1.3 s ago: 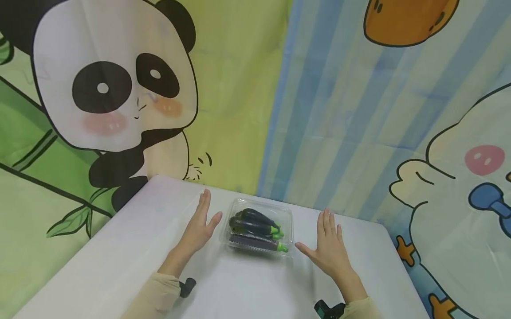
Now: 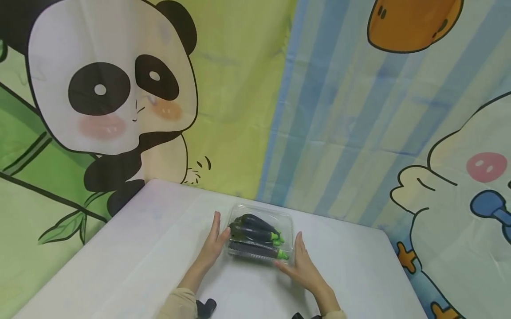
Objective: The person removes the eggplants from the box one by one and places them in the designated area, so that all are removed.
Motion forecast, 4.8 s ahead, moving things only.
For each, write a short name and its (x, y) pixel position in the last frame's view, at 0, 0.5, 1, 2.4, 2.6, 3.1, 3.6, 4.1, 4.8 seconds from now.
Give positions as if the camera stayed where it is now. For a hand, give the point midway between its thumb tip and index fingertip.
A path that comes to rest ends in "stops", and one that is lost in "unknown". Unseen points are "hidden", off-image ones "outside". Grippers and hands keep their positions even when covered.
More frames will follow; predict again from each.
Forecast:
left hand: (221, 221) (224, 230) (227, 236) (226, 238) (226, 238) (226, 236) stops

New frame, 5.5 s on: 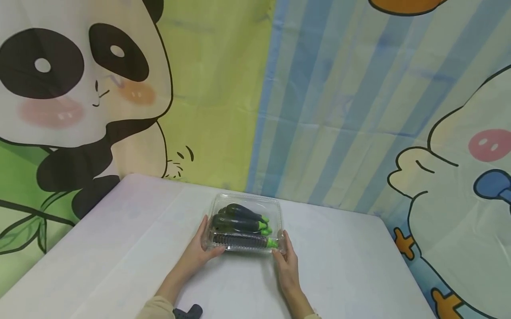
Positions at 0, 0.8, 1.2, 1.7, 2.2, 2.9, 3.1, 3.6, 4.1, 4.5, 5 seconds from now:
right hand: (278, 240) (282, 239) (283, 237) (282, 237) (278, 241) (272, 247) (271, 247) (262, 250) (255, 251) (248, 250) (233, 249)

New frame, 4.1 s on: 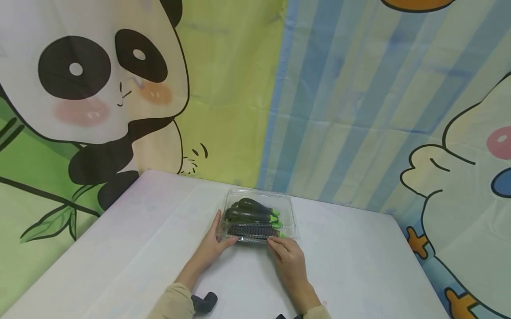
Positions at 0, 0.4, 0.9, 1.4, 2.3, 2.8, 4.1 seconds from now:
right hand: (266, 244) (259, 243) (245, 241) (244, 241) (246, 241) stops

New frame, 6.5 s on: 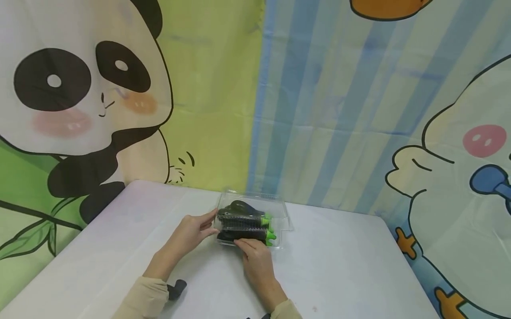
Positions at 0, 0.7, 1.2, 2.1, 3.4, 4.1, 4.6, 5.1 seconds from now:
left hand: (216, 222) (216, 201) (216, 182) (218, 180) (221, 189) (215, 197) (215, 221) (213, 227)

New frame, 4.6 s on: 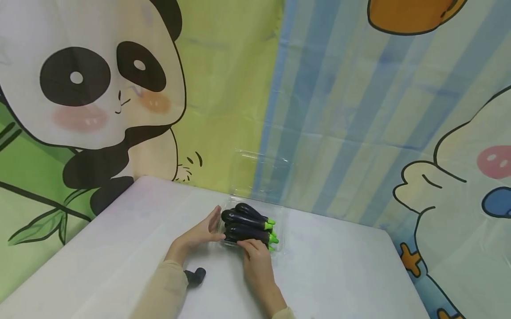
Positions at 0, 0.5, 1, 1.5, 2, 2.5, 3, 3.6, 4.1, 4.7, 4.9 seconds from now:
right hand: (238, 246) (235, 245) (234, 246) (235, 248) (258, 235) (266, 239) (265, 245) (260, 246) (262, 240) (268, 239) (271, 236)

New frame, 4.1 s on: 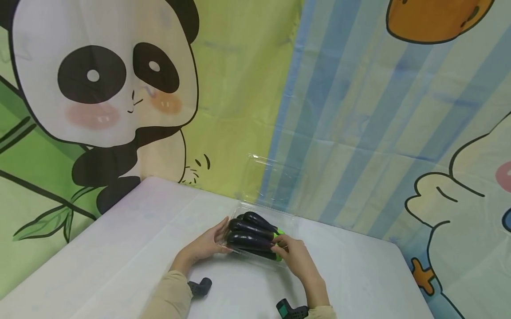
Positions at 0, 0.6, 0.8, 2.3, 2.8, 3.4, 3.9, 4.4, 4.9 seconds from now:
dark purple eggplant with green stem: (252, 240) (253, 241) (255, 240) (322, 228) (324, 228) (320, 232) (319, 233) stops
right hand: (270, 248) (276, 246) (279, 243) (347, 233) (347, 235) (343, 237) (342, 238) stops

